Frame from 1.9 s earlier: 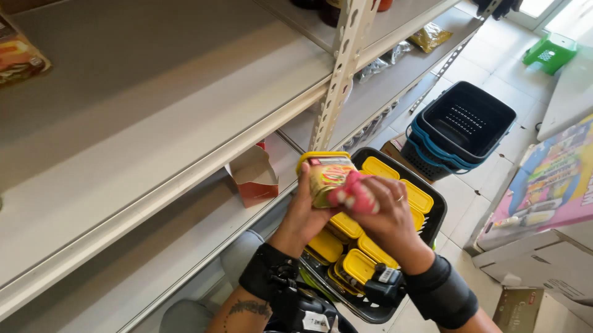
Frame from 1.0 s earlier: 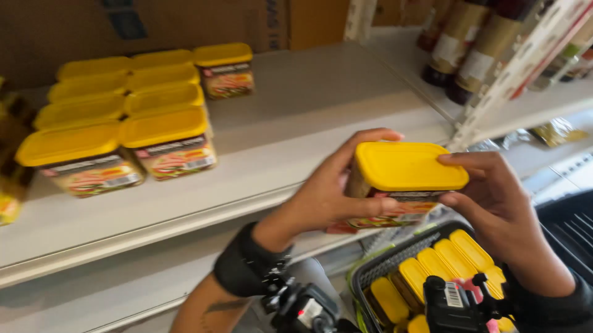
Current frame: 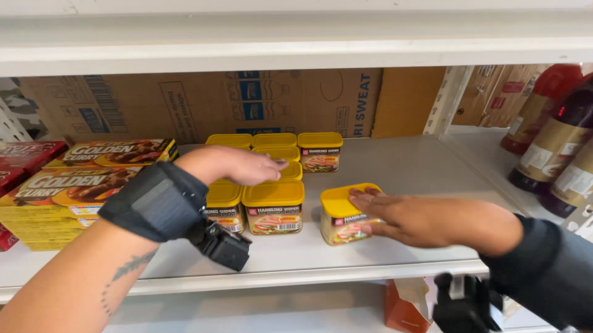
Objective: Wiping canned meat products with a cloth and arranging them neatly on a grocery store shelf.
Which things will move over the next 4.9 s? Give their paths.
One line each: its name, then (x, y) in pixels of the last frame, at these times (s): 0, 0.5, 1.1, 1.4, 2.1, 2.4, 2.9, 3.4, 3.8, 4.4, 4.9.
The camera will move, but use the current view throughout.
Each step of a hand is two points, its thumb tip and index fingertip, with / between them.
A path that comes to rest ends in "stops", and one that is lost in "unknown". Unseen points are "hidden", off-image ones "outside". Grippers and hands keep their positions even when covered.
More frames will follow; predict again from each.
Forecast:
yellow-lidded meat can: (350, 214) (321, 171) (319, 172) (318, 171) (319, 169) (320, 170) (319, 169) (320, 167) hidden hidden hidden
left hand: (278, 176)/(286, 165) (279, 164)/(280, 159) (282, 165)/(275, 164) (280, 166)/(276, 164) (278, 165)/(275, 164) (279, 165)/(278, 162) (278, 165)/(277, 162) (278, 166)/(280, 159) (382, 197)/(403, 176) outside outside
right hand: (367, 229)/(354, 200) (321, 178)/(320, 156) (324, 176)/(317, 156) (322, 179)/(316, 159) (307, 172)/(306, 144) (310, 172)/(305, 142) (310, 173)/(303, 144) (312, 173)/(305, 141) (423, 211)/(393, 167) outside outside

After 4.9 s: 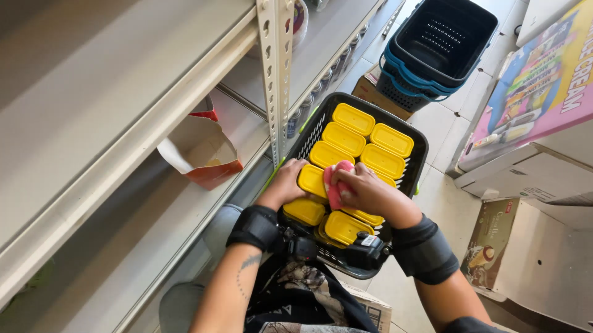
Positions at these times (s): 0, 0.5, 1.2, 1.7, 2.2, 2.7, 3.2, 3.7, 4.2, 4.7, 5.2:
pink cloth: (338, 182) (329, 173) (299, 177) (306, 164) (359, 154) (354, 155) (358, 149) (344, 171) (323, 161) (302, 186) (316, 183)
yellow-lidded meat can: (314, 182) (298, 188) (279, 193) (277, 167) (309, 158) (295, 145) (292, 162) (301, 168) (295, 160) (311, 136) (320, 138)
left hand: (316, 194)/(309, 164) (307, 200)/(297, 164) (291, 199)/(277, 166) (278, 165)/(275, 150) (275, 146)/(282, 114) (282, 148)/(263, 113) (251, 146)/(275, 106) (280, 161)/(288, 122) (286, 141)/(289, 130) (286, 138)/(296, 130) (297, 140)/(300, 138)
right hand: (342, 199)/(334, 181) (317, 186)/(319, 162) (290, 208)/(280, 192) (298, 175)/(298, 157) (337, 171)/(356, 144) (325, 165)/(338, 146) (338, 158)/(348, 137) (319, 190)/(326, 173) (307, 179)/(301, 156) (309, 210)/(284, 205) (326, 205)/(311, 205)

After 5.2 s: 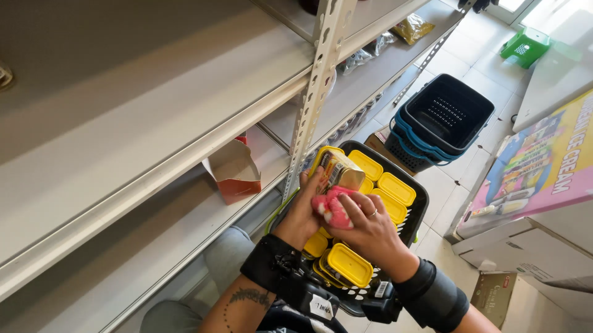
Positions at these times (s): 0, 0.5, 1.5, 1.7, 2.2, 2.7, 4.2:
pink cloth: (335, 206) (380, 205) hidden hidden hidden hidden hidden
yellow-lidded meat can: (338, 171) (338, 187) outside outside outside outside outside
left hand: (319, 171)/(320, 171) (330, 190)/(324, 169) outside outside outside outside outside
right hand: (342, 227)/(331, 224) (382, 209)/(376, 189) (43, 149)/(18, 104) (27, 142)/outside outside outside outside

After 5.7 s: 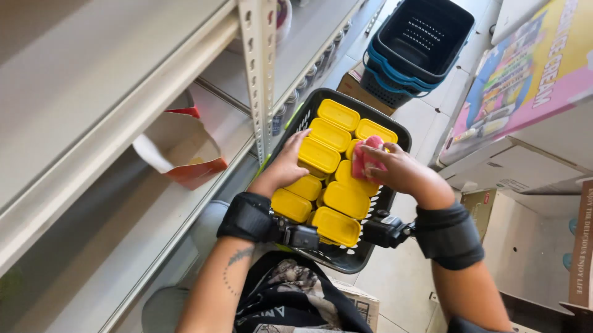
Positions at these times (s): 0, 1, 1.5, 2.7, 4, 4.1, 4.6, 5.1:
pink cloth: (367, 157) (330, 127) (315, 140) (362, 162) (341, 149) (335, 148) (353, 136) (334, 131)
yellow-lidded meat can: (318, 157) (302, 156) (300, 168) (313, 166) (289, 155) (289, 156) (295, 142) (290, 145)
left hand: (309, 170)/(310, 129) (316, 172)/(298, 137) (317, 181)/(304, 146) (282, 163)/(308, 126) (246, 128)/(284, 113) (251, 132)/(298, 121) (277, 130)/(272, 111) (272, 131)/(270, 116)
right hand: (367, 174)/(359, 145) (331, 154)/(321, 125) (314, 158)/(311, 139) (349, 185)/(363, 156) (323, 165)/(331, 148) (317, 164)/(323, 148) (332, 153)/(343, 135) (322, 147)/(317, 123)

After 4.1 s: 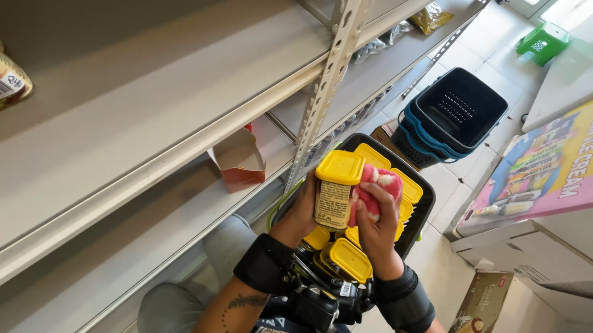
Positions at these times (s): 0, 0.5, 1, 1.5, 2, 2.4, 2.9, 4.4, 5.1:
pink cloth: (378, 191) (395, 184) (387, 174) (343, 191) (408, 173) (393, 213) hidden hidden hidden
yellow-lidded meat can: (336, 190) (343, 179) (339, 180) (340, 161) (351, 166) (354, 200) (222, 119) outside outside
left hand: (310, 163)/(348, 163) (332, 166)/(328, 150) (329, 166)/(327, 155) (324, 155)/(343, 149) (338, 161)/(351, 151) (350, 197)/(343, 176) (174, 195)/outside outside outside
right hand: (359, 201)/(368, 188) (374, 195)/(387, 181) (374, 186)/(375, 165) (340, 215)/(330, 207) (383, 193)/(381, 180) (388, 211)/(385, 197) (301, 128)/(264, 62) (16, 158)/outside (0, 99)/outside

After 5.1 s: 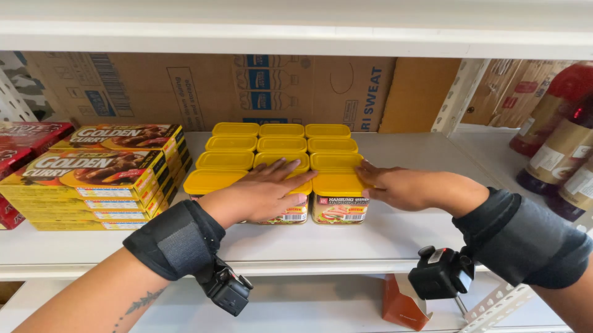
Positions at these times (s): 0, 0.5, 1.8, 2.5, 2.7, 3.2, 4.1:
left hand: (303, 199)/(314, 172) (301, 198)/(312, 173) outside outside outside outside outside
right hand: (364, 195)/(356, 172) (361, 196)/(357, 178) outside outside outside outside outside

